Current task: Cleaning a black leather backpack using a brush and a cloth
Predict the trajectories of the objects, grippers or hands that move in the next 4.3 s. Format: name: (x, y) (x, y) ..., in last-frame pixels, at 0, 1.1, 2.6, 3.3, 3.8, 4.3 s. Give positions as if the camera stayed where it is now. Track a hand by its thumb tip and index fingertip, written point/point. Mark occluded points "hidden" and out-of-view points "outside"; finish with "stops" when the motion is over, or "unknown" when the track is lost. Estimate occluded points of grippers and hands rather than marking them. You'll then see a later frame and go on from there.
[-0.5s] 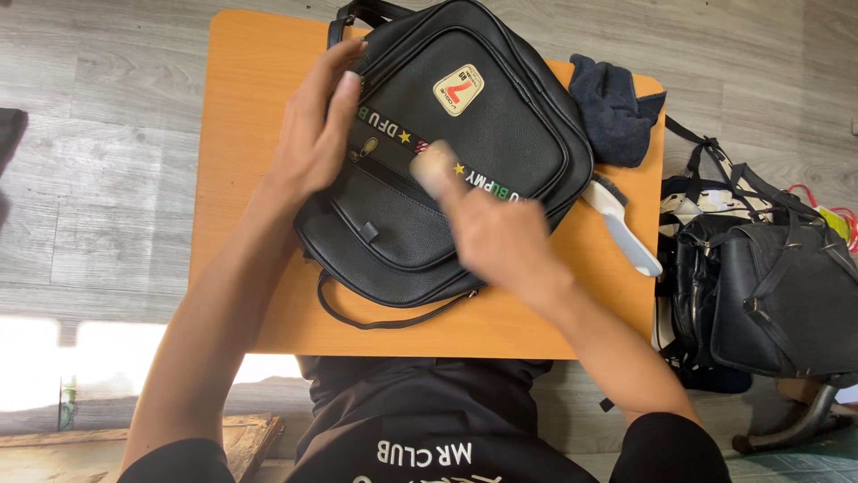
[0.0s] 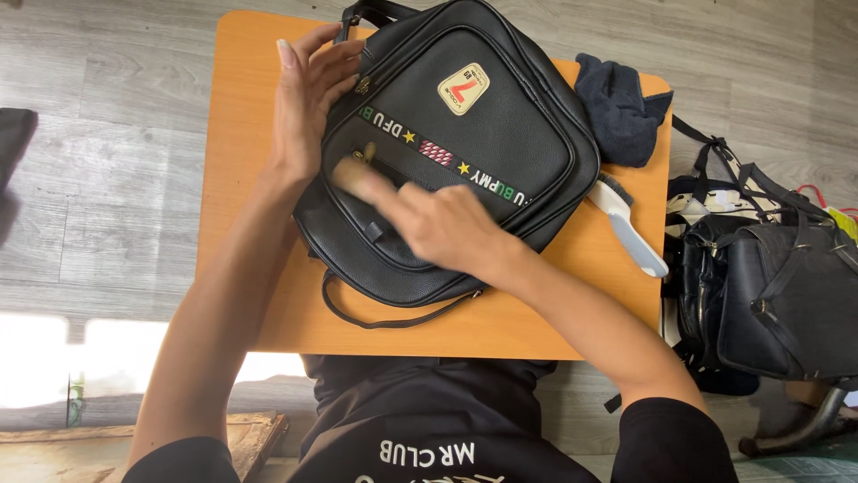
small wooden brush: (365, 184) (349, 146) (385, 206) (402, 242) (419, 260) (534, 182)
left hand: (276, 55)/(343, 28) (250, 55)/(340, 26) (251, 57)/(340, 36) (257, 61)/(338, 38) (261, 57)/(339, 41) (268, 58)/(343, 44)
right hand: (397, 205)/(359, 168) (376, 176)/(353, 130) (406, 224)/(383, 181) (427, 257)/(405, 217) (449, 283)/(426, 249) (544, 209)/(544, 178)

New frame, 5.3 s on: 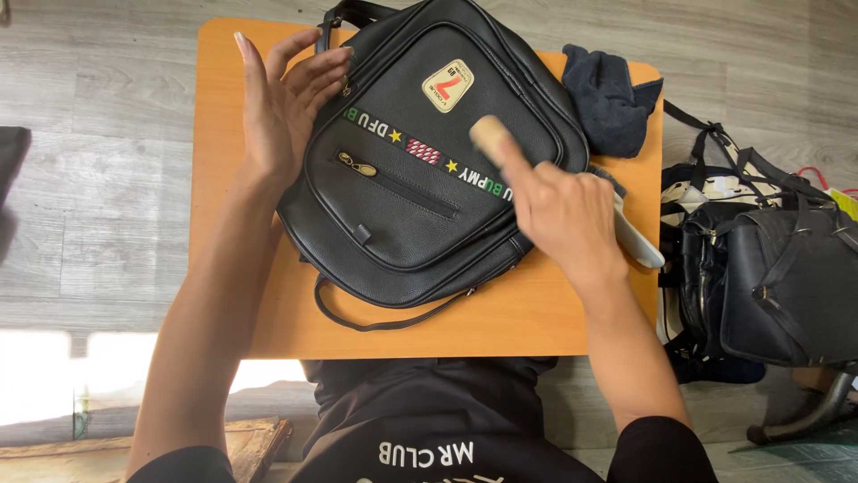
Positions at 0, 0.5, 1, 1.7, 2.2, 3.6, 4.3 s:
small wooden brush: (497, 145) (436, 163) (435, 119) (382, 109) (403, 75) (357, 159) (451, 203)
left hand: (235, 51)/(319, 32) (229, 39)/(320, 23) (227, 41)/(319, 23) (222, 41)/(316, 22) (218, 39)/(312, 21) (218, 49)/(309, 26) (221, 55)/(310, 28)
right hand: (512, 161)/(505, 121) (453, 186)/(434, 134) (462, 142)/(434, 87) (412, 130)/(381, 77) (421, 93)/(434, 53) (374, 176)/(377, 136) (477, 221)/(467, 186)

